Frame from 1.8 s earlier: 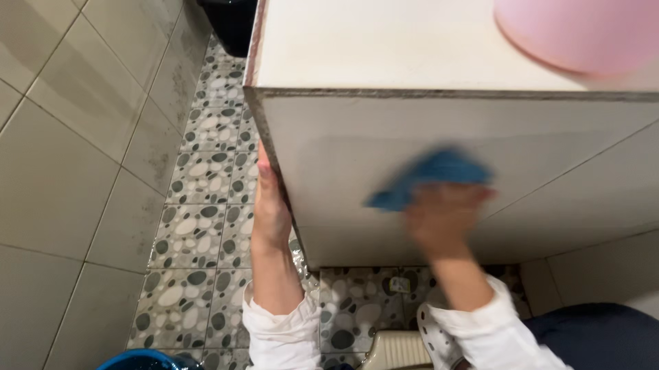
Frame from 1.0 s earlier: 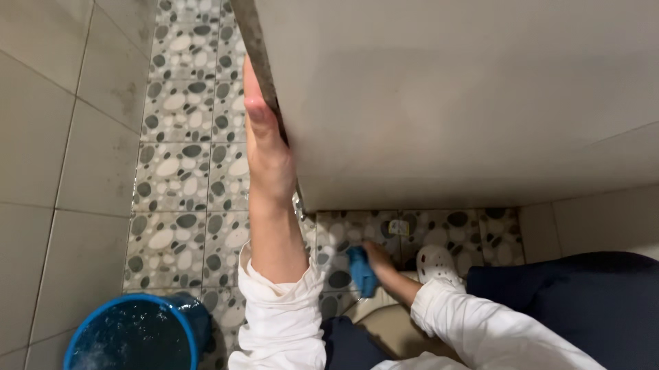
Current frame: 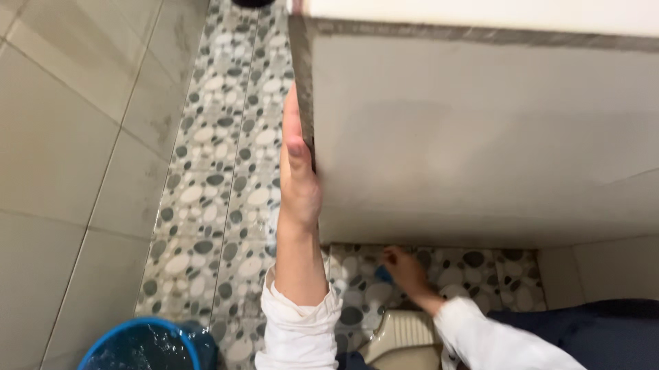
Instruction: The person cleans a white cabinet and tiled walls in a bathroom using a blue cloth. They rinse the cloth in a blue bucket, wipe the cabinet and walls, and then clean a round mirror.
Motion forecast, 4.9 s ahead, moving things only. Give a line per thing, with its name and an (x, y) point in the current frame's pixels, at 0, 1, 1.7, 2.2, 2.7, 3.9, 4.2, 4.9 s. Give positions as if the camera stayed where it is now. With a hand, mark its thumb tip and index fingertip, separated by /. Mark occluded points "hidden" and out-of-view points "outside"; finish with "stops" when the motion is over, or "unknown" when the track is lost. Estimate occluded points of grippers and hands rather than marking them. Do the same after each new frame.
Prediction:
blue cleaning cloth: (383, 273) (620, 84) (488, 200) (496, 196) (487, 176) (358, 219) (378, 217) (445, 210)
yellow and white wrapper: (434, 204) outside stops
left hand: (290, 145)/(304, 75) (305, 149)/(313, 81) (328, 128)/(336, 79) (310, 133)/(326, 75) (307, 139)/(316, 81) (326, 144)/(340, 94) (326, 145)/(341, 94) (316, 151)/(324, 163)
right hand: (380, 257)/(384, 250) outside (492, 190)/(522, 168) (485, 190)/(489, 187) (480, 173)/(518, 173) (367, 233)/(359, 223) (340, 247)/(341, 240) (467, 220)/(465, 212)

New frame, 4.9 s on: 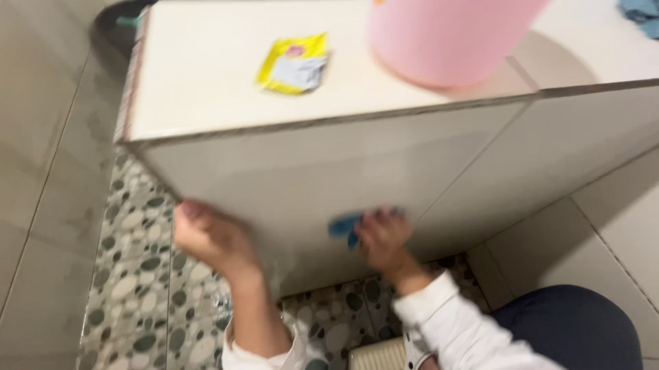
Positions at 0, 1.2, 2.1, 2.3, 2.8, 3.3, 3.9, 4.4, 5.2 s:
blue cleaning cloth: (348, 226) (555, 153) (491, 127) outside outside (380, 208) (536, 192) (601, 106) (271, 243)
left hand: (189, 216)/(214, 219) (203, 218)/(219, 204) (236, 193)/(249, 177) (228, 198)/(241, 176) (236, 204)/(238, 183) (251, 199)/(247, 170) (211, 224)/(221, 207) (163, 244)/(200, 222) (100, 324)/(176, 190)
right hand: (367, 228)/(363, 223) (534, 161)/(587, 134) (507, 146)/(551, 112) outside outside (424, 204)/(454, 183) (502, 221)/(534, 210) (558, 143)/(608, 111) (281, 259)/(258, 244)

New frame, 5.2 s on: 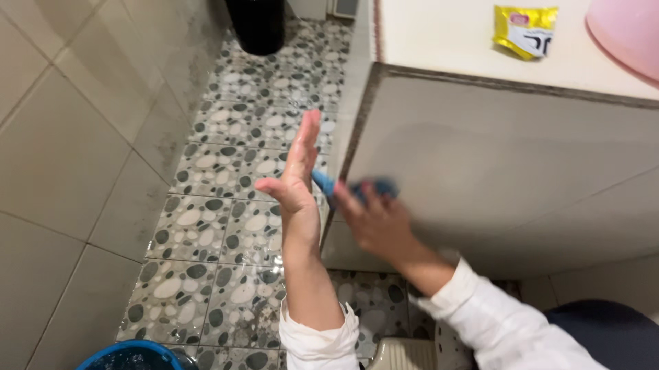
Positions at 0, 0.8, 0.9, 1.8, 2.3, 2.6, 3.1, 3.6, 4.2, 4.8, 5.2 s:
blue cleaning cloth: (355, 188) (453, 106) (452, 99) (459, 134) (543, 131) (385, 177) (404, 183) (392, 230) (405, 236) (381, 247) (377, 221)
left hand: (254, 188)/(306, 112) (309, 191)/(342, 120) (326, 191)/(348, 123) (350, 196)/(341, 127) (349, 198)/(336, 125) (309, 196)/(345, 120) (321, 172)/(345, 112) (355, 156)/(357, 101) (354, 148)/(358, 94) (337, 143)/(353, 75) (338, 144)/(341, 81)
right hand: (358, 206)/(346, 184) (414, 141)/(427, 102) (413, 135)/(432, 96) (429, 151)/(445, 111) (487, 146)/(527, 101) (373, 199)/(362, 182) (385, 207)/(380, 190) (406, 239)/(378, 234) (419, 244)/(397, 240) (392, 256)/(374, 246) (370, 235)/(371, 218)

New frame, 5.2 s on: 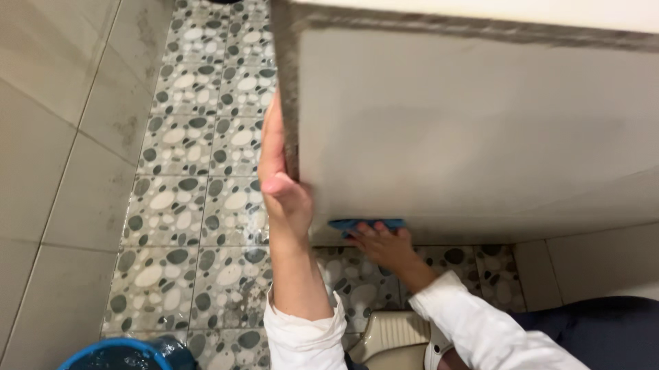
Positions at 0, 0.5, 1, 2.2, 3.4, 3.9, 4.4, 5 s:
blue cleaning cloth: (366, 224) (479, 229) outside (378, 253) (118, 364) (138, 367) (155, 369) (177, 327)
left hand: (270, 186)/(289, 89) (315, 168)/(320, 144) (294, 162)/(314, 164) (248, 233)/(273, 172) outside outside outside outside
right hand: (358, 237)/(357, 222) (468, 227)/(508, 229) outside (390, 242)/(374, 240) (107, 358)/(104, 357) (157, 332)/(157, 329) outside (175, 313)/(173, 304)

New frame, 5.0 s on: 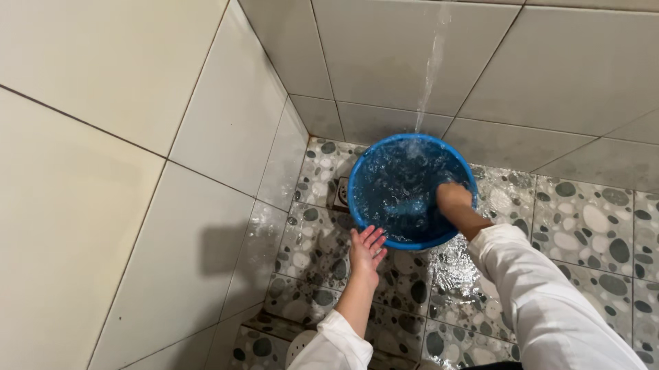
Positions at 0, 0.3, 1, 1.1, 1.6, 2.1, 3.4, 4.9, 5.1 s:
blue cleaning cloth: (414, 208) (407, 213) (370, 232) (357, 228) (337, 226) (337, 226) (330, 232) (417, 211) (398, 222)
blue plastic bucket: (412, 191) (412, 191) (415, 186) (411, 183) (439, 227) (477, 298) (412, 220) (434, 196) (434, 193)
left hand: (353, 230)/(374, 225) (357, 229)/(372, 225) (355, 220)/(366, 216) (344, 221)/(353, 217) (324, 219)/(328, 215) (323, 219)/(328, 214) (316, 226)/(321, 221) (387, 226)/(362, 198) (387, 226)/(362, 197)
right hand: (430, 206)/(437, 201) (423, 198)/(423, 197) (448, 232)/(440, 227) (442, 231)/(436, 228) (469, 246)/(459, 249) (488, 281)/(475, 280) (438, 189)/(422, 186) (428, 219)/(419, 206) (401, 235)/(395, 229)

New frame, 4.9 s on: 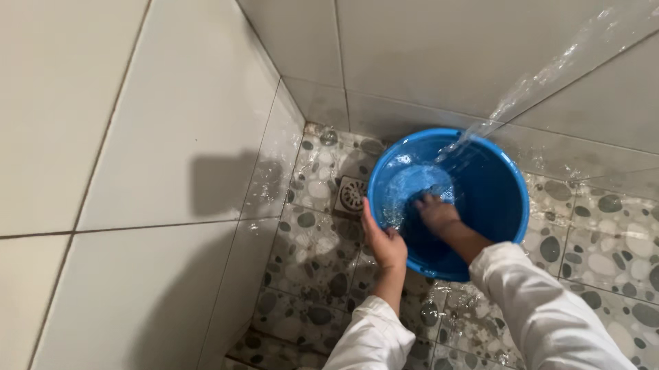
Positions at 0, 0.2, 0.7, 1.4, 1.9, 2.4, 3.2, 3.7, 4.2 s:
blue cleaning cloth: (417, 209) (395, 219) (432, 213) (402, 211) (398, 211) (394, 202) (406, 215) (405, 220) (422, 216)
blue plastic bucket: (448, 203) (449, 201) (449, 200) (452, 197) (449, 199) (451, 197) (448, 199) (444, 199) (433, 199)
left hand: (389, 230)/(363, 197) (389, 230)/(364, 196) (389, 226)/(362, 197) (392, 223)/(367, 195) (389, 223)/(365, 195) (391, 222)/(367, 192) (387, 219)/(364, 187) (384, 218)/(362, 188) (374, 217)/(354, 187)
right hand: (427, 219)/(419, 203) (397, 233)/(391, 226) (438, 202)/(449, 200) (398, 213)/(397, 207) (388, 210)/(390, 206) (392, 201)/(390, 196) (405, 214)/(408, 216) (392, 221)/(393, 210) (438, 233)/(448, 223)

